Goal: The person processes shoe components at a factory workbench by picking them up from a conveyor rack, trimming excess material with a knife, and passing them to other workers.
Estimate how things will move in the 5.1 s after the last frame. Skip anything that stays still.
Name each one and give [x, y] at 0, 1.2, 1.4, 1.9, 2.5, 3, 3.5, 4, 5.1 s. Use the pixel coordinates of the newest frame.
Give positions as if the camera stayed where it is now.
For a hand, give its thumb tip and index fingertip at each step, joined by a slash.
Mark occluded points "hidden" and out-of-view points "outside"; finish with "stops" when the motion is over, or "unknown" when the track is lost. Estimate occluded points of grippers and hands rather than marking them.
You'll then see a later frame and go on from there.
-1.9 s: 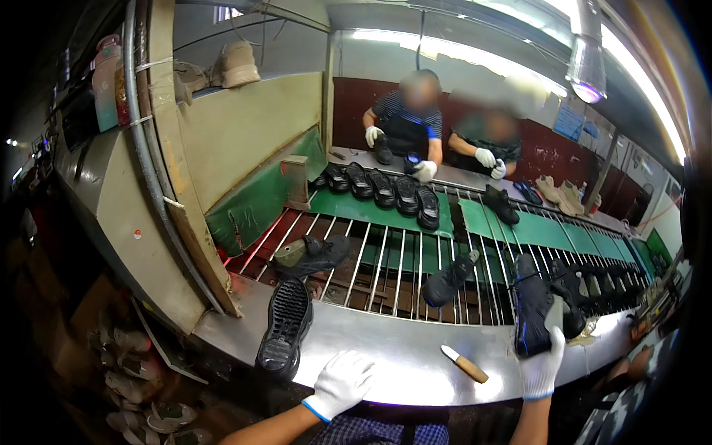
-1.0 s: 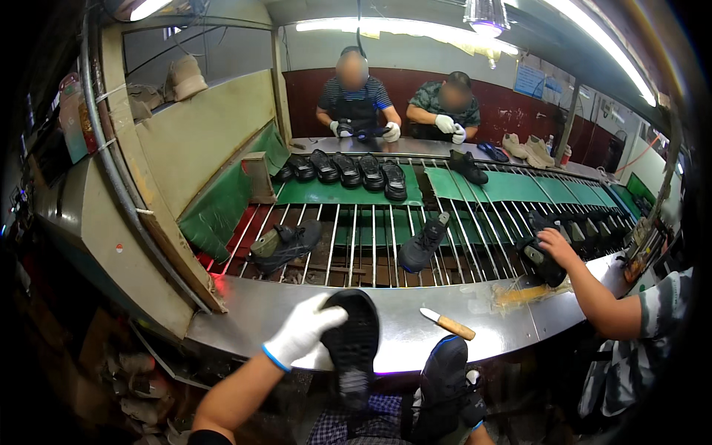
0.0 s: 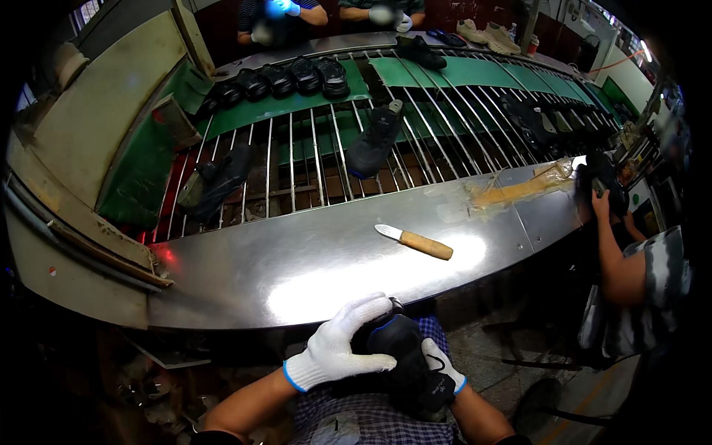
black shoe upper with blue trim on a last: [405, 358] [320, 398] [317, 401] [310, 394] [293, 393] [343, 392] [397, 369] [388, 348] [345, 361]
black rubber sole: [378, 317] [297, 337] [278, 341] [295, 343] [285, 340] hidden hidden hidden hidden
left hand: [391, 364]/[385, 303] [284, 354]/[272, 331] [276, 357]/[262, 329] [259, 345]/[276, 332] [242, 334]/[260, 323] [302, 306]/[333, 295] [362, 383]/[343, 346] [363, 299]/[359, 284] [304, 335]/[301, 320]
right hand: [420, 339]/[392, 345] [333, 357]/[325, 334] [297, 341]/[283, 325] [339, 366]/[324, 327] [343, 404]/[320, 369] [335, 375]/[323, 312] [412, 327]/[405, 293] [386, 312]/[371, 275] [320, 372]/[292, 322]

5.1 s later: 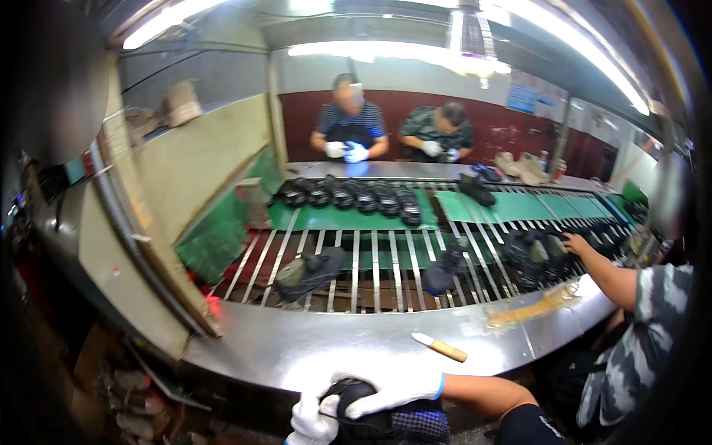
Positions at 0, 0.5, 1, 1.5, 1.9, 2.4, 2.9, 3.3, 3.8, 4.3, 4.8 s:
black shoe upper with blue trim on a last: [362, 414] [403, 413] [418, 425] [428, 437] [420, 437] [416, 440] outside [414, 439] [412, 444] [405, 441] outside
black rubber sole: hidden hidden hidden [420, 403] [422, 400] [435, 389] [426, 397] [418, 403] [410, 407] [403, 403] [410, 408]
left hand: [334, 394]/[333, 384] [384, 389]/[382, 377] [397, 423]/[394, 397] [411, 424]/[417, 394] [414, 411]/[416, 389] [421, 400]/[418, 387] [430, 438]/[435, 398] [398, 426]/[412, 392] [391, 443]/[414, 414] [390, 440]/[383, 405] [392, 397]/[392, 397]
right hand: [348, 412]/[330, 382] [402, 413]/[388, 381] [425, 417]/[415, 382] [448, 431]/[432, 391] [443, 427]/[428, 386] [439, 419]/[426, 384] [446, 410]/[434, 382] [439, 424]/[424, 393] [434, 421]/[425, 394] [428, 412]/[431, 364] [393, 435]/[400, 370]

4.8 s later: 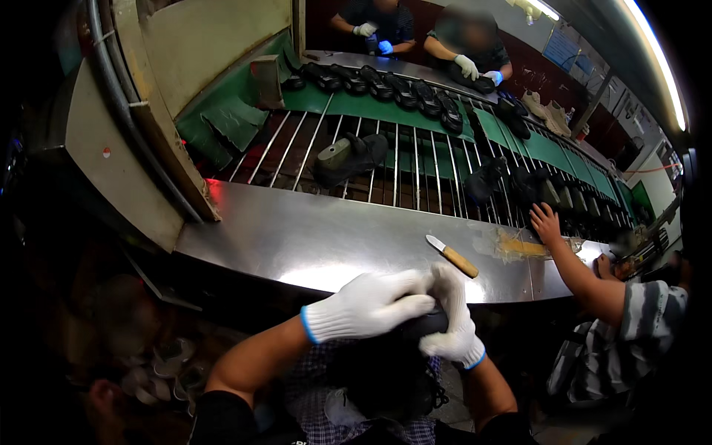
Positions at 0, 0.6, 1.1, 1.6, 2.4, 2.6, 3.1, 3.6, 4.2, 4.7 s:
black shoe upper with blue trim on a last: [395, 367] [404, 338] [441, 336] [437, 333] [429, 329] [439, 326] [446, 335] [443, 338] [443, 348] [482, 318]
black rubber sole: [423, 320] [429, 328] hidden hidden hidden hidden [449, 360] [445, 365] [446, 377] [532, 315]
left hand: [414, 302]/[410, 303] [393, 278]/[410, 284] [441, 304]/[436, 313] [446, 318]/[439, 317] [458, 368]/[448, 352] [461, 374]/[451, 357] [451, 378]/[437, 353] [442, 378]/[437, 348] [440, 383]/[428, 339] [475, 344]/[480, 281]
right hand: [409, 348]/[425, 271] [420, 376]/[423, 334] [450, 343]/[459, 305] unknown

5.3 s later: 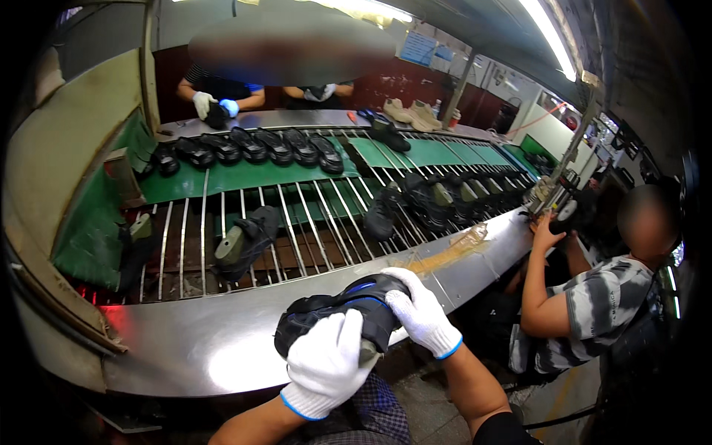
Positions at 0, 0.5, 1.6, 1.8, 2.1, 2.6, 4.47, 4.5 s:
black shoe upper with blue trim on a last: [345, 326] [335, 335] [240, 357] [245, 351] [242, 343] [240, 346] [219, 308] [222, 305]
black rubber sole: [350, 294] [337, 306] [228, 328] [232, 319] [233, 318] [234, 318] [243, 296] [245, 294]
knife with wooden handle: hidden hidden [269, 383] [247, 389] [252, 365] [247, 371] [353, 301] [353, 301]
left hand: [373, 349]/[356, 312] [363, 363]/[359, 329] [241, 394]/[196, 353] [235, 383]/[203, 330] [237, 385]/[207, 331] [235, 384]/[207, 331] [218, 302]/[177, 267] [217, 300]/[177, 266]
right hand: [384, 295]/[387, 268] [370, 309]/[370, 288] [293, 401]/[280, 401] [243, 390]/[234, 394] [237, 362]/[234, 367] [254, 383]/[259, 378] [213, 242]/[212, 228] [217, 247]/[219, 229]

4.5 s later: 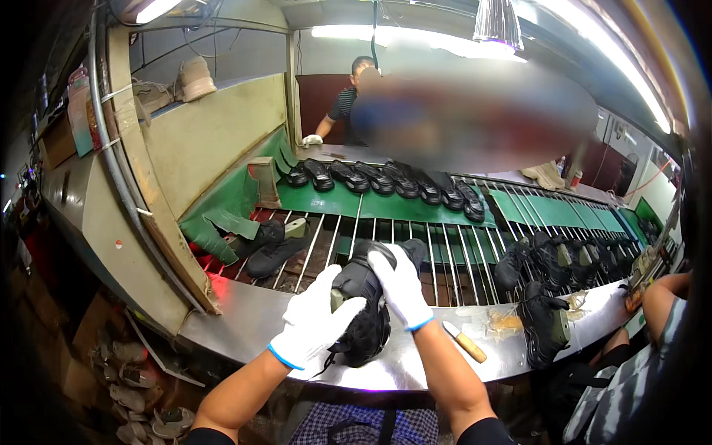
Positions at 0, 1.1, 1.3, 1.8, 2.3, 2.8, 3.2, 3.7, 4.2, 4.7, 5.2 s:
black shoe upper with blue trim on a last: [358, 309] [404, 386] [396, 390] [383, 391] [380, 387] [378, 384] [363, 360] [356, 358] [359, 376] [356, 405] [349, 396]
black rubber sole: [383, 306] [427, 367] [419, 372] [411, 376] [412, 377] [414, 391] [391, 345] [379, 344] [391, 375] [392, 398] [383, 395]
left hand: [360, 303]/[333, 266] [417, 424]/[433, 407] [409, 433]/[425, 421] [390, 433]/[407, 425] [378, 432]/[399, 424] [382, 431]/[401, 425] [366, 394]/[383, 382] [367, 399]/[380, 391] [362, 439]/[376, 420] [372, 362]/[372, 350] [358, 340]/[365, 334]
right hand: [372, 261]/[376, 248] [451, 398]/[464, 381] [434, 406]/[447, 388] [421, 393]/[425, 398] [408, 368]/[412, 374] [388, 354]/[406, 369] [405, 341]/[398, 341] [388, 375]/[408, 370] [386, 407]/[393, 388] [400, 387]/[397, 380] [378, 426]/[367, 419]

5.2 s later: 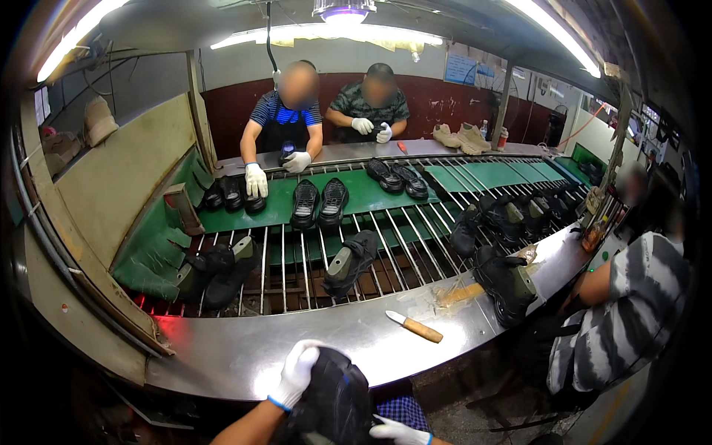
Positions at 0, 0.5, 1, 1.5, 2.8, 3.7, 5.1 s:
black shoe upper with blue trim on a last: [330, 406] [424, 256] [435, 248] stops
black rubber sole: [362, 395] [433, 269] [447, 255] stops
black rubber sole: [305, 205] [305, 205] [305, 205] [294, 212] [213, 344] stops
black rubber sole: [333, 202] [333, 202] [333, 202] [329, 208] [293, 323] [293, 323] [286, 334]
black shoe upper on a green last: [349, 264] [349, 264] [349, 264] [349, 264] [349, 264] [349, 264] [379, 411]
black shoe upper on a green last: [465, 231] [465, 231] hidden hidden [483, 223] [322, 235] [319, 242]
left hand: [316, 351]/[320, 342] [288, 283]/[278, 271] [305, 249]/[300, 222] [305, 236]/[297, 218] [234, 298]/[218, 280] [254, 279]/[238, 255] [311, 305]/[294, 284]
right hand: [371, 425]/[358, 422] [431, 256]/[435, 255] [347, 234]/[349, 206] [328, 230]/[331, 221] [474, 245]/[488, 236] [281, 263]/[284, 257] [369, 384]/[363, 369]

